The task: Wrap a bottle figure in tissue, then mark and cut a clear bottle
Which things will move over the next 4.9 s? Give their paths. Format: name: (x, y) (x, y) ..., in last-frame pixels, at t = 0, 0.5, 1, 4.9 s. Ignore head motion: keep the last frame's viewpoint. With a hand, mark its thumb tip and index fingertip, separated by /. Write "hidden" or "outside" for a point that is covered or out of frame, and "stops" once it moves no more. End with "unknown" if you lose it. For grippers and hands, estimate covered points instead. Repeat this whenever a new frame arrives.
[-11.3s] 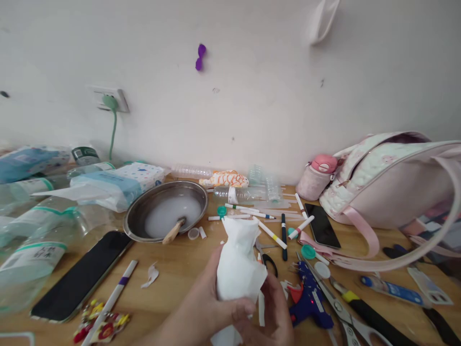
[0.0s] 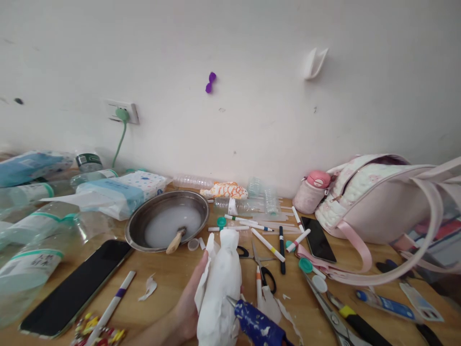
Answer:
white tissue-wrapped bottle figure: (220, 290) (225, 290) (231, 290) (245, 304)
left hand: (209, 251)/(240, 275) (220, 270)/(236, 276) (234, 292)/(227, 255) (231, 297)/(226, 260)

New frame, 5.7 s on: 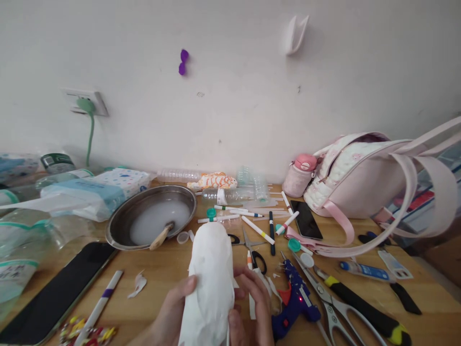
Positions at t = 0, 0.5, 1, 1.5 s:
left hand: (204, 280)/(241, 269) (200, 284)/(232, 267) (202, 276)/(231, 262) (203, 277)/(230, 261)

